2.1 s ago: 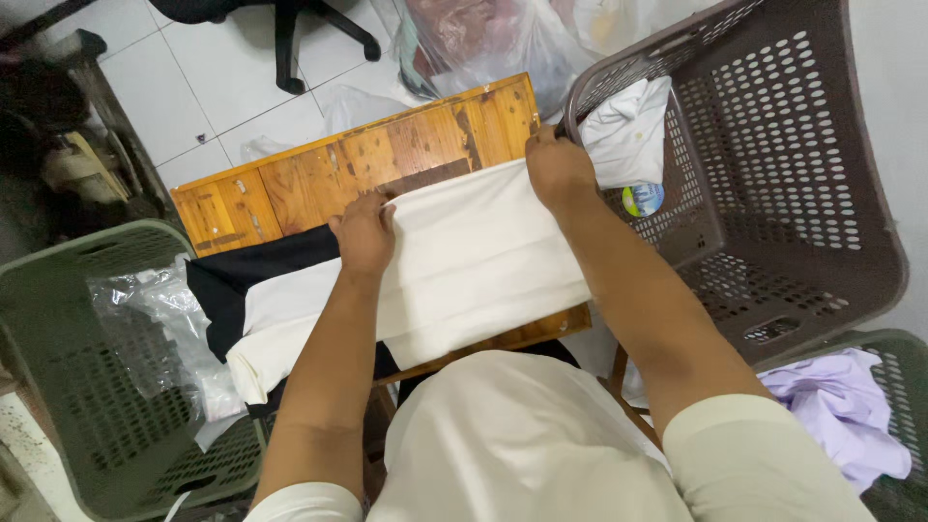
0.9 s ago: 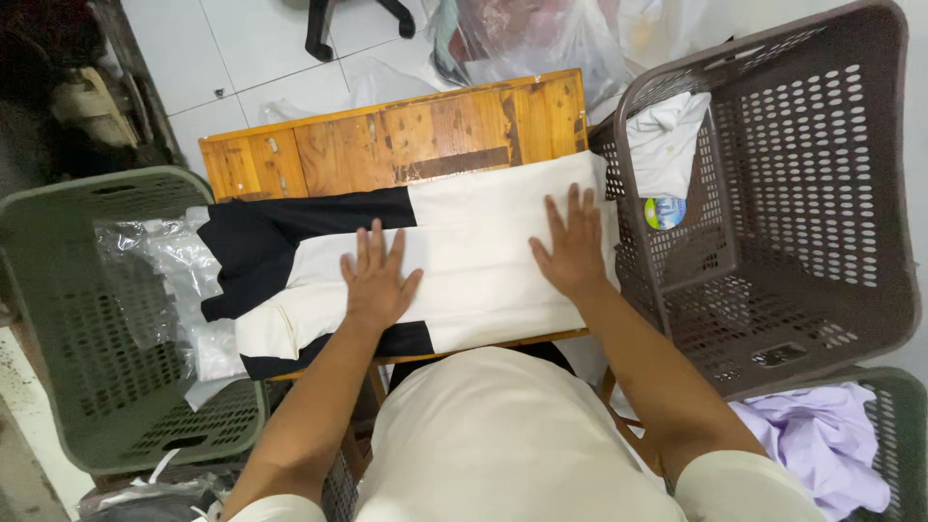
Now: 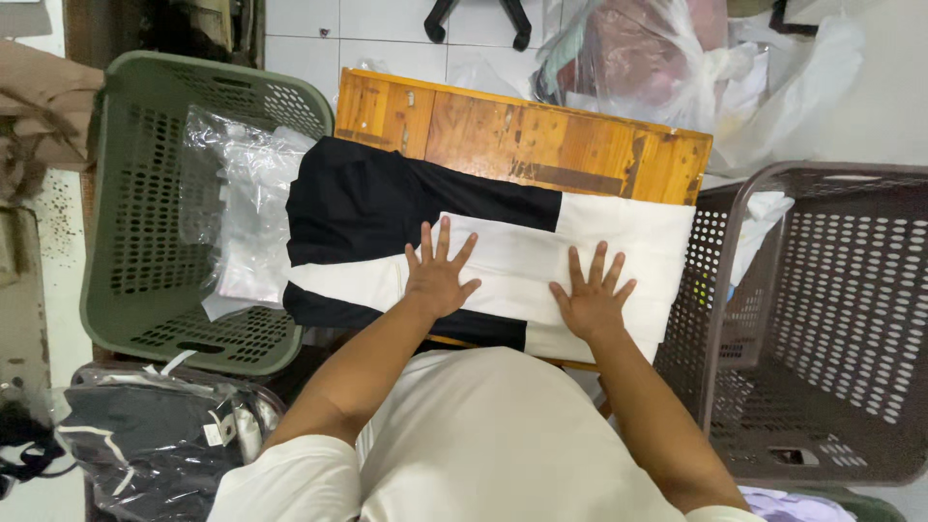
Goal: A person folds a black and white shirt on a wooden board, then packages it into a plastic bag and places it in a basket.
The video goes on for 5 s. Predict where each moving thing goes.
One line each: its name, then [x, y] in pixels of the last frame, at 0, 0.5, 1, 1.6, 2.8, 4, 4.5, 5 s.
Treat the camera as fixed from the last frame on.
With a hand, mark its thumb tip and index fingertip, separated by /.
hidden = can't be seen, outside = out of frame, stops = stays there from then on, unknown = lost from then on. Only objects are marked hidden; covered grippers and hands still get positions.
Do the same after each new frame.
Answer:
black and white shirt: [476, 254] [475, 247] [455, 250] [401, 249] [409, 246] [419, 247] [423, 249] [427, 251]
left hand: [479, 278]/[473, 236] [453, 253]/[459, 229] [342, 247]/[342, 238] [284, 257]/[269, 216] [264, 234]/[280, 234] [326, 264]/[334, 257] [326, 298]/[330, 289] [312, 227]/[322, 251]
right hand: [553, 283]/[572, 252] [606, 283]/[624, 246] [451, 215]/[466, 190] [408, 245]/[406, 220] [394, 286]/[401, 270] [409, 279]/[400, 226] [442, 243]/[445, 216] [455, 220]/[465, 217]

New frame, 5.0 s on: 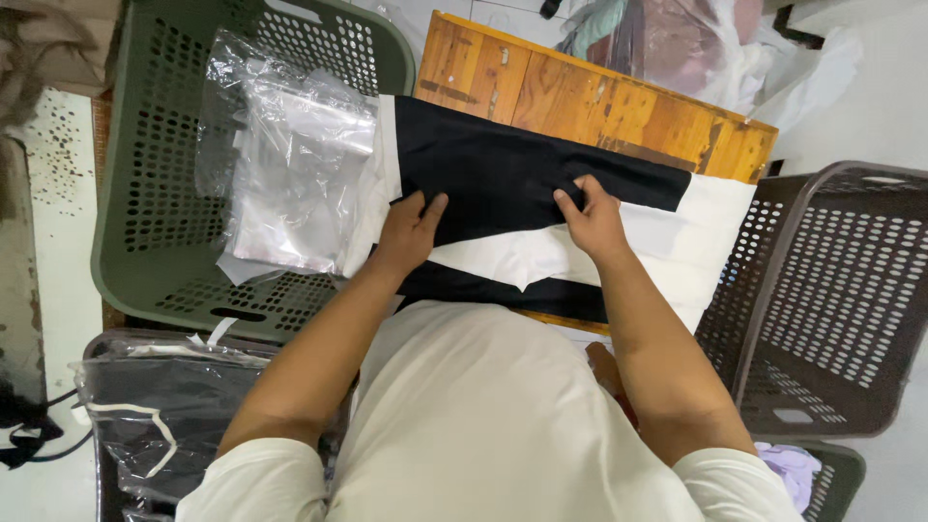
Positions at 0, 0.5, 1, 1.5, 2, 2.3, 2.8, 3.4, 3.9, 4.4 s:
black and white shirt: [544, 225] [548, 222] [556, 223] [557, 223] [563, 228] [566, 227] [574, 230] [563, 226] [573, 229] [571, 228]
left hand: [439, 192]/[439, 219] [437, 175]/[441, 177] [451, 157]/[446, 158] [430, 186]/[430, 180] [439, 188]/[422, 175] [443, 175]/[440, 168] [453, 212]/[449, 200] [439, 206]/[433, 196] [440, 243]/[430, 220] [442, 248]/[438, 214]
right hand: [559, 193]/[568, 191] [586, 192]/[590, 192] [603, 194]/[605, 191] [589, 201]/[596, 193] [586, 196]/[593, 176] [603, 180]/[602, 182] [596, 218]/[594, 199] [583, 232]/[572, 207] [573, 251]/[570, 225] [579, 263]/[579, 234]

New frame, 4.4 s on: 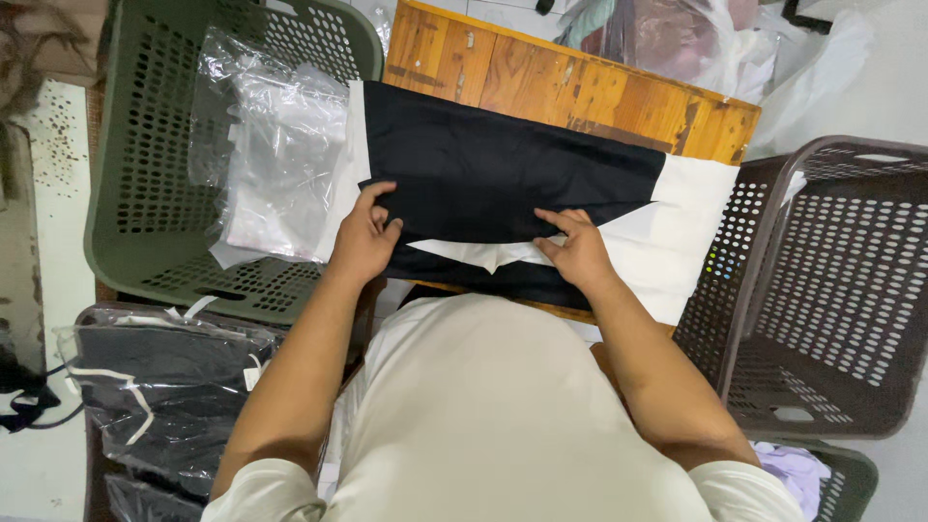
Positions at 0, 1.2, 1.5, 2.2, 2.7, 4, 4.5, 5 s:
black and white shirt: [525, 206] [534, 205] [531, 203] [527, 200] [530, 200] [496, 204] [472, 206] [476, 209]
left hand: [395, 224]/[391, 190] [395, 144]/[395, 152] [395, 177]/[383, 180] [407, 151]/[398, 147] [390, 197]/[378, 166] [318, 180]/[318, 177] [291, 187]/[314, 182] [314, 232]/[304, 225]
right hand: [538, 243]/[536, 213] [548, 156]/[553, 154] [535, 146]/[541, 143] [535, 156]/[543, 148] [517, 165]/[522, 134] [413, 220]/[406, 181] [394, 263]/[377, 206] [409, 264]/[396, 223]

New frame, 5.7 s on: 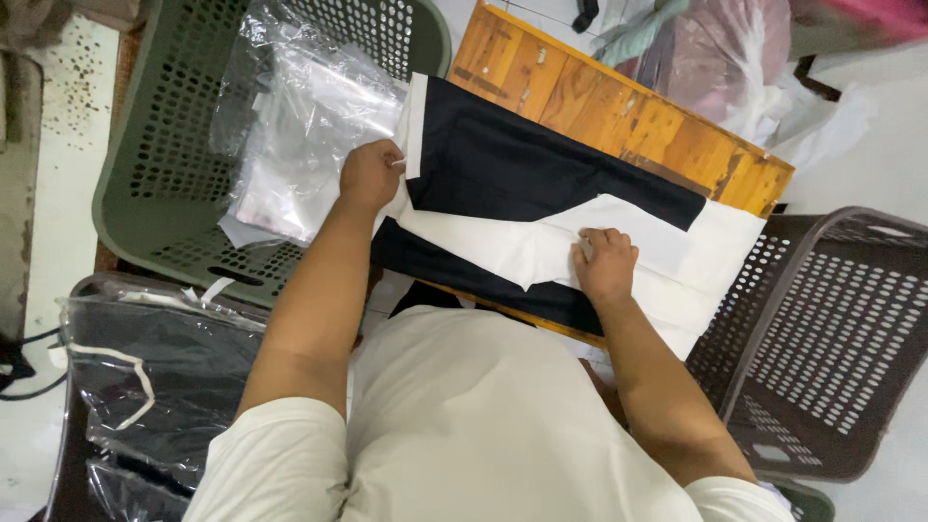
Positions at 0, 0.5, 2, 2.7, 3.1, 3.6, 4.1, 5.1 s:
black and white shirt: [558, 228] [571, 223] [624, 256] [665, 264] [676, 285] [701, 286] [728, 303] [745, 311]
left hand: [401, 171]/[400, 164] [387, 163]/[385, 143] [615, 288]/[622, 239] [744, 258]/[755, 227] [766, 247]/[782, 219] [797, 267]/[784, 258] [849, 278]/[838, 256] [919, 308]/[924, 309]
right hand: [577, 250]/[584, 236] [569, 258]/[586, 236] [730, 343]/[708, 346] [734, 329]/[714, 333] [742, 337]/[734, 336] [751, 359]/[759, 350] [828, 385]/[827, 392] [841, 390]/[845, 409]

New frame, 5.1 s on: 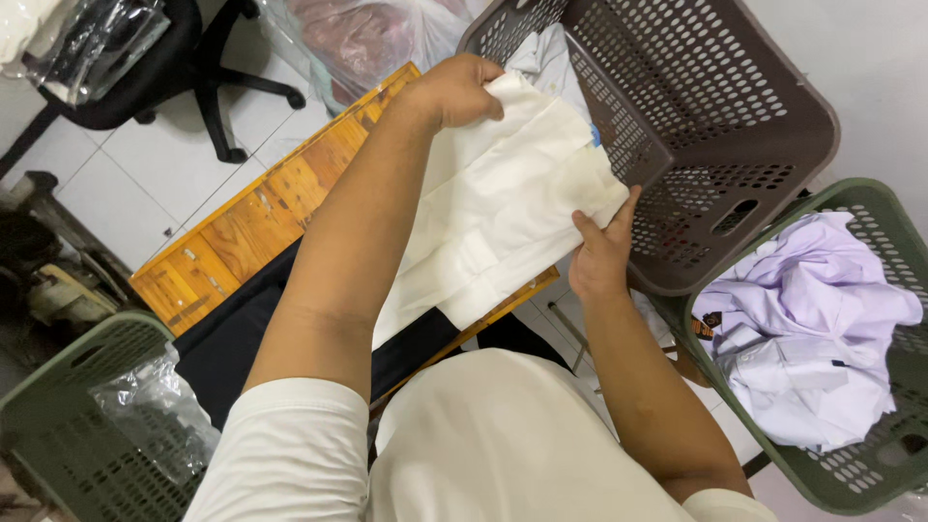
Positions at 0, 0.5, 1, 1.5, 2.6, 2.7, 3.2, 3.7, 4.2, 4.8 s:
black and white shirt: [406, 283] [320, 319] [329, 327] [327, 330] [307, 344] [308, 343] [311, 336] [314, 334] [312, 333] [371, 295]
left hand: [498, 118]/[506, 108] [318, 225]/[322, 212] [324, 262]/[306, 248] [323, 279]/[288, 254] [342, 303]/[331, 292] [336, 304]/[330, 302] [363, 332]/[369, 328] [367, 341]/[371, 343] [373, 338]/[347, 305] [444, 290]/[423, 244]
right hand: [579, 211]/[637, 194] [431, 324]/[407, 297] [454, 284]/[464, 248] [472, 283]/[475, 249] [388, 312]/[382, 294] [393, 294]/[387, 276] [360, 226]/[349, 207] [318, 230]/[323, 220] [431, 244]/[452, 227] [499, 181]/[517, 170]

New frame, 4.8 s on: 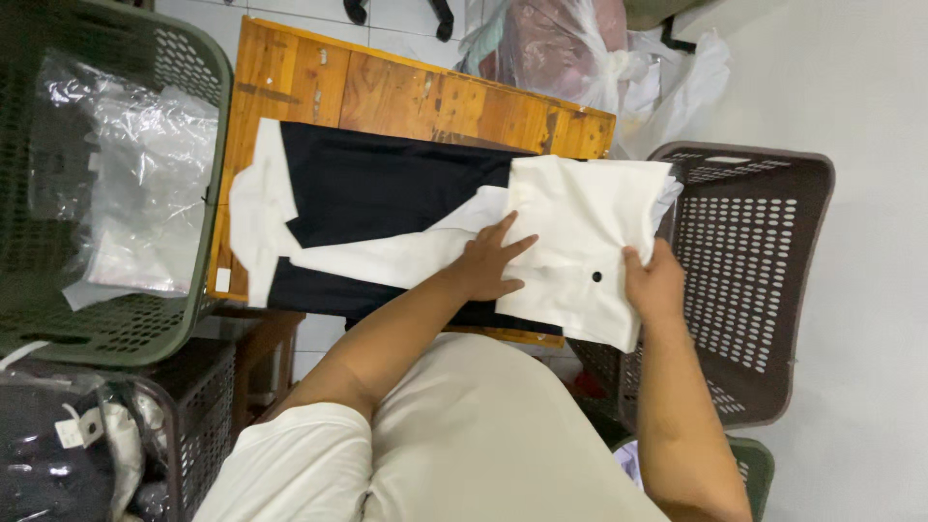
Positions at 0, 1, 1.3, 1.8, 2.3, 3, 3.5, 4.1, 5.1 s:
black and white shirt: [450, 235] [450, 226] [444, 221] [439, 213] [420, 203] [419, 189] [425, 202] [414, 203] [384, 214]
left hand: [522, 285]/[535, 239] [296, 220]/[293, 201] [296, 210]/[293, 202] [297, 198]/[293, 197] [272, 181]/[283, 158] [289, 151]/[295, 127] [282, 148]/[288, 118] [241, 132]/[247, 108] [203, 266]/[219, 248]
right hand: [628, 249]/[641, 254] [623, 250]/[642, 252] [616, 257]/[653, 243] [389, 228]/[387, 195] [306, 192]/[292, 164] [322, 191]/[300, 148] [305, 232]/[292, 188] [283, 240]/[267, 207] [238, 269]/[240, 259]

